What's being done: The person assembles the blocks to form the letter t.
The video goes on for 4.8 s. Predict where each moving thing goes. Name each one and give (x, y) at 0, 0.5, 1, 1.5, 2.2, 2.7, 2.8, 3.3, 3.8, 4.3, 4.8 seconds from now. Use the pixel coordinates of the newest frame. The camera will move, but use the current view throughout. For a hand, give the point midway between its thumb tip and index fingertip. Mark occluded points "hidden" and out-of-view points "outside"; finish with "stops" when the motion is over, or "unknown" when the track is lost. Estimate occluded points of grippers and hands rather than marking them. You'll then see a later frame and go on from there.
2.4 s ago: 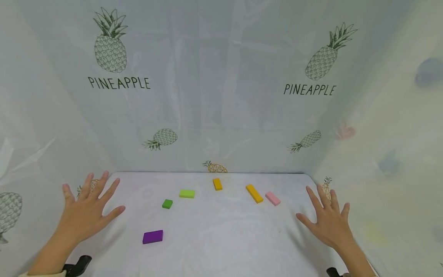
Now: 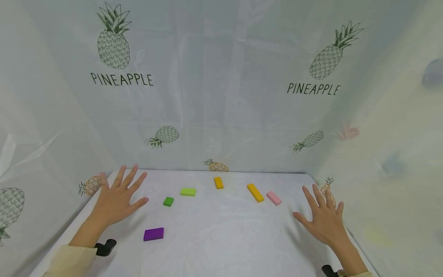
left hand: (144, 189) (153, 188) (163, 187) (170, 185) (179, 185) (183, 187) (184, 188) (189, 191) (190, 193) stops

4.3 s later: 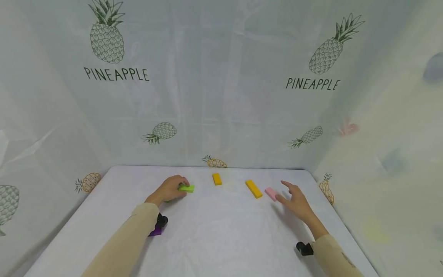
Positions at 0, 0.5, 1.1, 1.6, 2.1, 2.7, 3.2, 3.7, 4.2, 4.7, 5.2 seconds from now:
light green block: (186, 188) (186, 188) (187, 188) (187, 188) (187, 188) (187, 188) (187, 188) (187, 188) (188, 188) (190, 189) (194, 191)

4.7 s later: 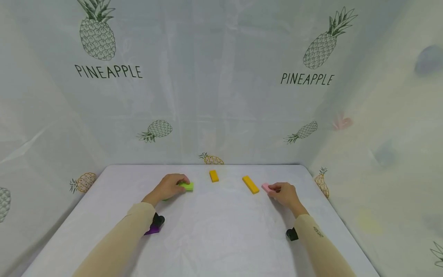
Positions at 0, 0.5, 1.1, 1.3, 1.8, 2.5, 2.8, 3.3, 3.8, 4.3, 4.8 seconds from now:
light green block: (186, 186) (191, 188) (198, 195) (201, 197) (207, 200) (211, 205) stops
left hand: (187, 189) (192, 192) (199, 199) (202, 201) (208, 205) (212, 209) stops

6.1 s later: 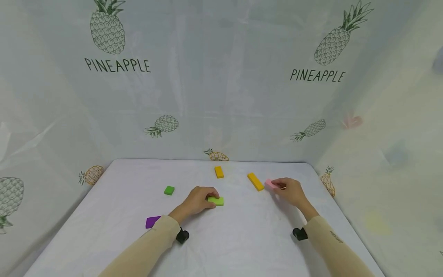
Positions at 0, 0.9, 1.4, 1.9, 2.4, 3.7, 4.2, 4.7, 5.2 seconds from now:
pink block: (272, 185) (251, 190) (240, 195) (235, 199) (233, 201) stops
right hand: (275, 188) (254, 194) (243, 199) (238, 202) (236, 204) (232, 204) stops

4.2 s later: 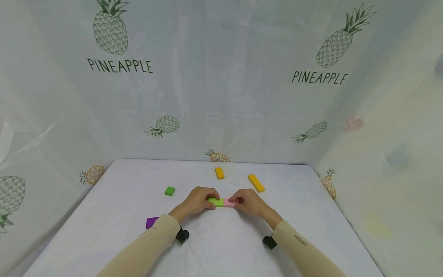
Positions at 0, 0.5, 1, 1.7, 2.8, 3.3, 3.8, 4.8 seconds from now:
left hand: (218, 206) (218, 206) (218, 206) (219, 206) (221, 206) (219, 191) (218, 180) (220, 176)

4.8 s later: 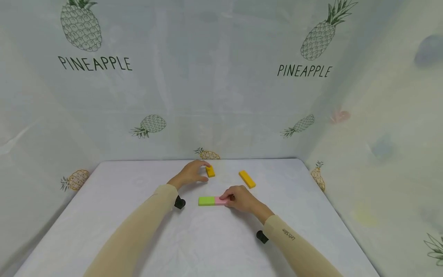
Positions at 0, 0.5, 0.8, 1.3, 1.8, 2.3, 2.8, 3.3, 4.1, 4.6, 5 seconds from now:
short yellow block: (210, 171) (210, 171) (211, 172) (211, 171) (211, 171) (210, 175) (212, 179) (213, 183) (214, 188) stops
left hand: (209, 175) (211, 176) (212, 176) (212, 177) (212, 176) (212, 178) (214, 182) (214, 187) (215, 192) stops

